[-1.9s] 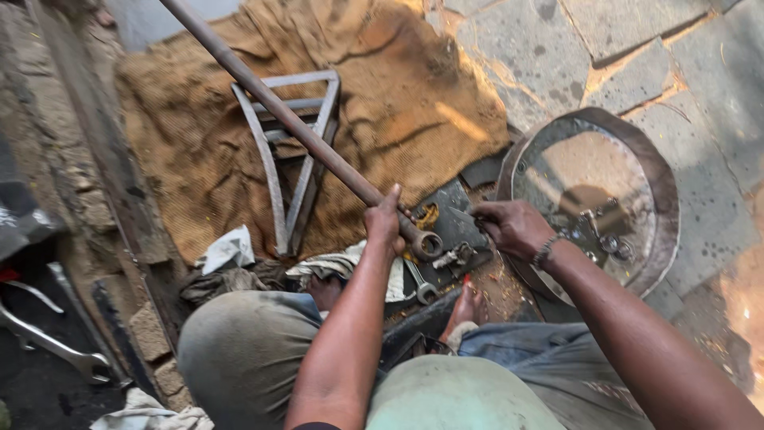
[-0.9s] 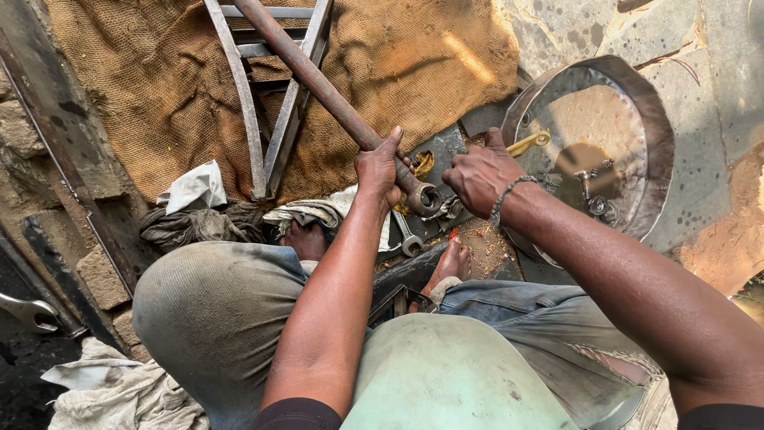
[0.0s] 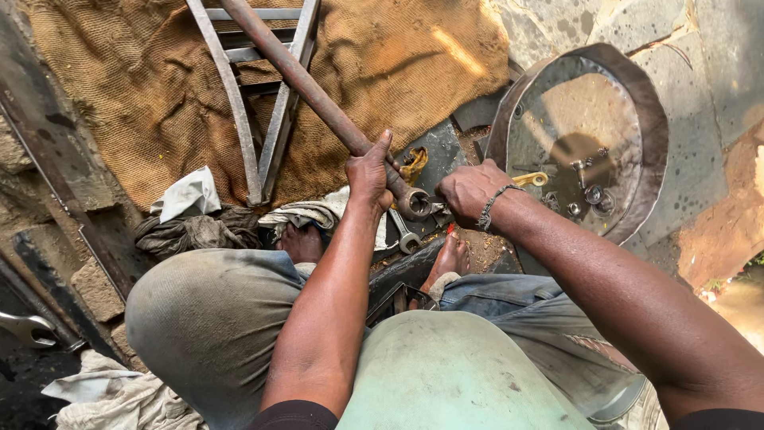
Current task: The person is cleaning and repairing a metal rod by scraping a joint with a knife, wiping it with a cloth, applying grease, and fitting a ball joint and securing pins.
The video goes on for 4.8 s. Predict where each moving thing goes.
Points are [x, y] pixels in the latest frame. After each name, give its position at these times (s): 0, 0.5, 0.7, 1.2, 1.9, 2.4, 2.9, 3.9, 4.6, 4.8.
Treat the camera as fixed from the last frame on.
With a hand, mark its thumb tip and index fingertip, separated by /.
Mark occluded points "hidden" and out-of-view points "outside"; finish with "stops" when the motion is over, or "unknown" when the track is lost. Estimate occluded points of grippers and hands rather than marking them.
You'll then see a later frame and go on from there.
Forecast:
knife with yellow handle: [489, 191] [469, 216] [452, 225] [485, 167] [479, 199] [460, 253] [462, 238] [464, 213] [449, 188] [443, 184]
right hand: [452, 199]/[453, 203] [455, 222]/[448, 222] [446, 224]/[442, 226] [441, 190]/[445, 189] [448, 213]/[446, 209] [426, 223]/[424, 233] [453, 228]/[442, 225] [466, 215]/[458, 212] [439, 192]/[461, 189] [435, 185]/[452, 184]

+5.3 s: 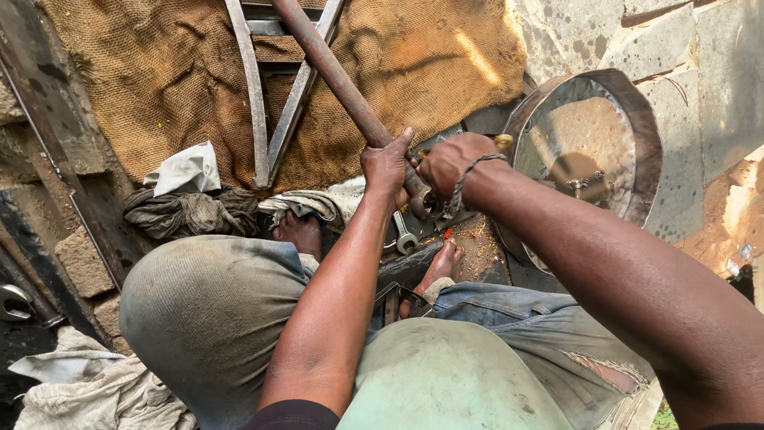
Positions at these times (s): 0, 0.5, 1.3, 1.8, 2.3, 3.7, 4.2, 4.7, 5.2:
long rusty metal rod with ring end: [340, 86] [346, 78] [337, 80] [341, 82] [336, 78] [337, 48] [339, 52] [332, 51] [330, 50]
knife with yellow handle: [472, 161] [456, 169] [487, 219] [477, 225] [475, 214] [468, 155] [439, 188] [450, 184] [435, 141]
stained yellow cloth: [421, 156] [421, 156] [421, 156] [421, 156] [421, 156] [500, 137] [465, 164] [460, 192] [455, 151]
left hand: [409, 129]/[396, 139] [414, 130]/[402, 140] [409, 129]/[398, 144] [409, 130]/[399, 142] [407, 130]/[399, 142] [409, 144]/[396, 151] [406, 146]/[394, 151] [402, 144]/[391, 152] [400, 145]/[389, 151]
right hand: [436, 171]/[449, 182] [417, 198]/[446, 202] [489, 223]/[483, 216] [474, 219]/[464, 216] [477, 220]/[479, 210] [466, 165]/[469, 165] [444, 202]/[447, 193] [459, 194]/[461, 193] [431, 154]/[440, 143]

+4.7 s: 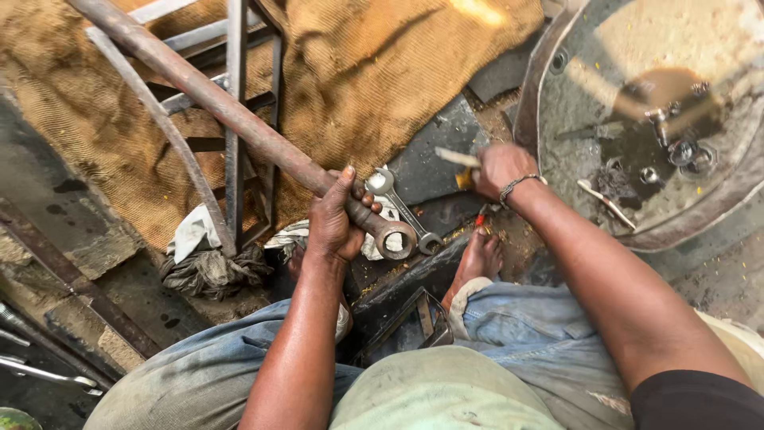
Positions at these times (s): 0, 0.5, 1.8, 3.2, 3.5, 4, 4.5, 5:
long rusty metal rod with ring end: [224, 110] [224, 108] [235, 111] [269, 119] [276, 114] [260, 112] [268, 114] [278, 112]
knife with yellow handle: [468, 161] [438, 114] hidden hidden [462, 177] [404, 225] [447, 215] [412, 214]
stained yellow cloth: [467, 179] [453, 128] [406, 205] [423, 251] [391, 256] [395, 281] [396, 234] [391, 221]
left hand: [348, 170]/[345, 179] [346, 172]/[342, 179] [349, 172]/[345, 179] [364, 149]/[365, 163] [371, 142]/[372, 159] [364, 145]/[365, 164] [367, 143]/[366, 160] [371, 144]/[369, 157]
right hand: [481, 172]/[485, 167] [437, 132]/[445, 114] [398, 224]/[399, 221] [423, 210]/[440, 204] [427, 208]/[433, 203] [415, 240]/[408, 233] [442, 222]/[433, 203] [428, 220]/[429, 209]

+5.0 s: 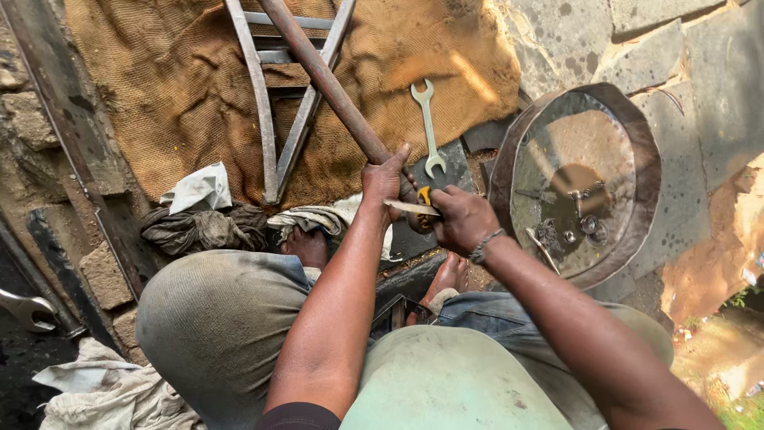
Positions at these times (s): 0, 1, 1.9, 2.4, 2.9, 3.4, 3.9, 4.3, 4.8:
long rusty metal rod with ring end: [338, 99] [342, 95] [343, 99] [330, 82] [330, 85] [335, 86] stops
knife with yellow handle: [425, 210] [422, 221] [428, 179] [431, 156] [431, 195] [442, 193] [454, 190] [415, 201] hidden
stained yellow cloth: [425, 203] [424, 204] [467, 211] [419, 160] [410, 156] [411, 156] [443, 205] [418, 200] [442, 248]
left hand: [406, 148]/[397, 159] [412, 149]/[403, 161] [412, 150]/[407, 162] [413, 161]/[414, 158] [411, 158]/[410, 156] [407, 157]/[407, 155] [404, 148]/[402, 157] [398, 148]/[395, 158] [399, 149]/[394, 153]
right hand: [438, 217]/[441, 208] [434, 220]/[437, 213] [472, 213]/[465, 202] [433, 164]/[439, 143] [431, 197]/[430, 182] [437, 190]/[449, 154] [452, 213]/[441, 190] [429, 217]/[430, 209] [447, 243]/[436, 243]

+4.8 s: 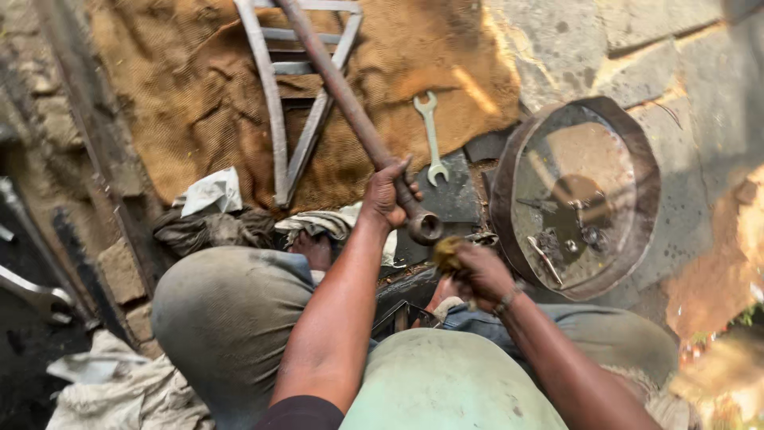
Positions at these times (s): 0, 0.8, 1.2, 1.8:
long rusty metal rod with ring end: [350, 105] [352, 111] [348, 119] [332, 113]
stained yellow cloth: [449, 254] [428, 224] [459, 237] [429, 224]
left hand: [407, 159]/[402, 163] [406, 163]/[402, 167] [399, 162]/[395, 164] [394, 179]/[393, 177]
right hand: [453, 249]/[443, 249] [435, 220]/[438, 226] [462, 231]/[453, 233] [430, 224]/[429, 218]

